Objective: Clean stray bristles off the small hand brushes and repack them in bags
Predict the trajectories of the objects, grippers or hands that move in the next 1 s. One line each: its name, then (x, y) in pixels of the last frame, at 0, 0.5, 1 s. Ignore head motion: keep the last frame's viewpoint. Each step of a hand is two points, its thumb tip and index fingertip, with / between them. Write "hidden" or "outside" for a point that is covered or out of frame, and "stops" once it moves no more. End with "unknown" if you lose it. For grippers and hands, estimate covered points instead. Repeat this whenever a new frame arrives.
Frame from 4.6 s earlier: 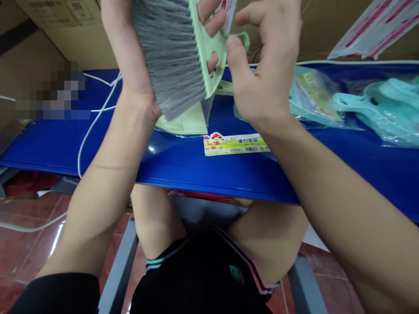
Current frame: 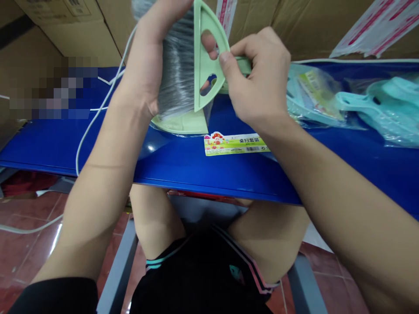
light green hand brush with gray bristles: (198, 54) (207, 45) (205, 49)
left hand: outside/(210, 28) (108, 25)/(161, 16) outside
right hand: (219, 57)/(221, 69) (230, 44)/(230, 56) (230, 48)/(229, 57)

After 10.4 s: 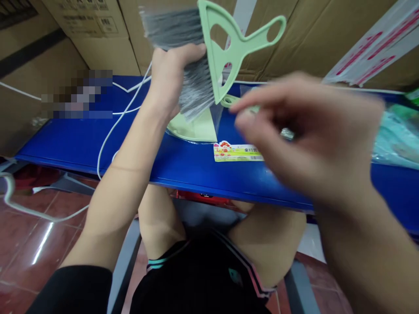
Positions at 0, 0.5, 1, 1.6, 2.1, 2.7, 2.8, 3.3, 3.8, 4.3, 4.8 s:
light green hand brush with gray bristles: (209, 51) (214, 28) (242, 39) (233, 64) (250, 53) (250, 55) (250, 55) (245, 59) (246, 69) (246, 83) (252, 73)
left hand: (200, 51)/(203, 36) (190, 23)/(206, 30) (190, 18)/(190, 39) (239, 74)/(226, 70) (227, 33)/(218, 57) (234, 77)/(234, 74) (234, 76)/(239, 72) (231, 79)/(246, 28) (229, 79)/(245, 47) (224, 89)/(249, 75) (241, 68)/(253, 91)
right hand: (231, 116)/(233, 121) (217, 76)/(224, 93) (279, 28)/(258, 61) (251, 47)/(238, 62) (243, 69)/(238, 64) (249, 67)/(235, 72) (245, 72)/(238, 71) (238, 73)/(221, 73) (252, 99)/(227, 91) (246, 116)/(229, 91) (254, 80)/(239, 87)

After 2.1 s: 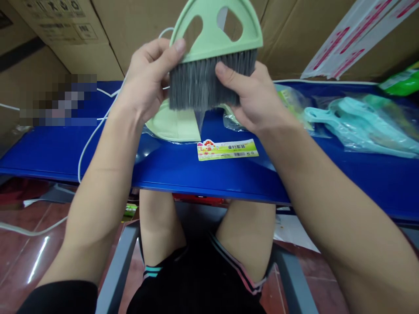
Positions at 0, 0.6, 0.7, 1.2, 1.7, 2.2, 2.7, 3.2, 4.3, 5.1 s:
light green hand brush with gray bristles: (215, 54) (213, 56) (213, 56) (210, 60) (212, 69) (215, 83) (218, 73) (216, 74) (219, 81) (216, 78)
left hand: (188, 36)/(186, 60) (201, 78)/(204, 75) (200, 76)/(207, 73) (200, 80)/(210, 30) (200, 80)/(214, 49) (198, 90)/(221, 76) (209, 69)/(224, 91) unknown
right hand: (210, 70)/(208, 65) (211, 68)/(204, 73) (208, 72)/(206, 72) (201, 73)/(191, 74) (216, 98)/(195, 92) (213, 115)/(195, 92) (218, 80)/(207, 87) (211, 83)/(199, 94) (220, 88)/(201, 85) (216, 80)/(203, 77)

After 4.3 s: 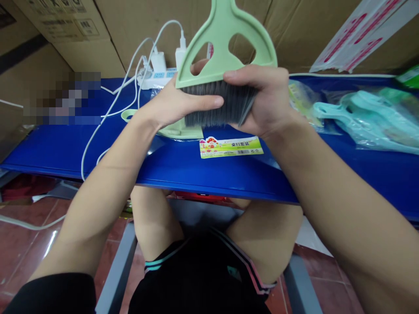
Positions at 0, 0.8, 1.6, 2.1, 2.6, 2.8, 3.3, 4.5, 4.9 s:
light green hand brush with gray bristles: (223, 74) (219, 72) (216, 66) (212, 67) (200, 55) (200, 55) (188, 44) (190, 47) (190, 47)
left hand: (210, 106)/(223, 61) (202, 95)/(210, 43) (193, 84)/(218, 72) (196, 85)/(219, 61) (190, 70)/(210, 50) (181, 64)/(203, 61) (167, 55)/(183, 48) (171, 53)/(178, 53) (171, 54)/(175, 52)
right hand: (223, 81)/(204, 78) (219, 72)/(205, 70) (214, 72)/(218, 61) (211, 72)/(213, 68) (214, 74)/(213, 76) (212, 78)/(215, 76) (225, 67)/(226, 73) (221, 73)/(230, 79) (220, 73)/(231, 80)

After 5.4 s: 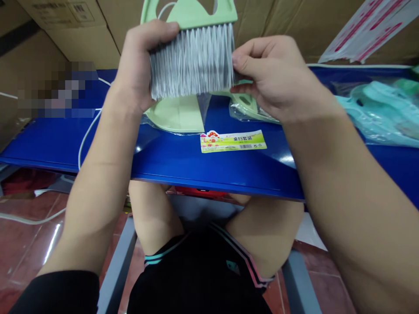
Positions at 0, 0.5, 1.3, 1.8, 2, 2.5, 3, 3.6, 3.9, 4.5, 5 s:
light green hand brush with gray bristles: (191, 30) (190, 29) (190, 27) (188, 24) (186, 30) (186, 31) (182, 23) (196, 25) (189, 27) (192, 29) (192, 24)
left hand: (168, 32)/(174, 34) (170, 32)/(172, 35) (170, 31)/(179, 30) (173, 24)/(180, 32) (176, 22)/(181, 31) (172, 23)/(179, 12) (171, 23)/outside (178, 28)/(178, 33) (175, 32)/(178, 26) (180, 23)/(185, 31) (182, 19)/(185, 26)
right hand: (225, 62)/(234, 70) (222, 60)/(228, 62) (224, 62)/(228, 64) (217, 63)/(227, 66) (210, 66)/(232, 68) (208, 72)/(224, 73) (207, 64)/(222, 70) (207, 50)/(236, 66) (206, 57)/(231, 68) (210, 59)/(229, 68) (211, 64)/(232, 66)

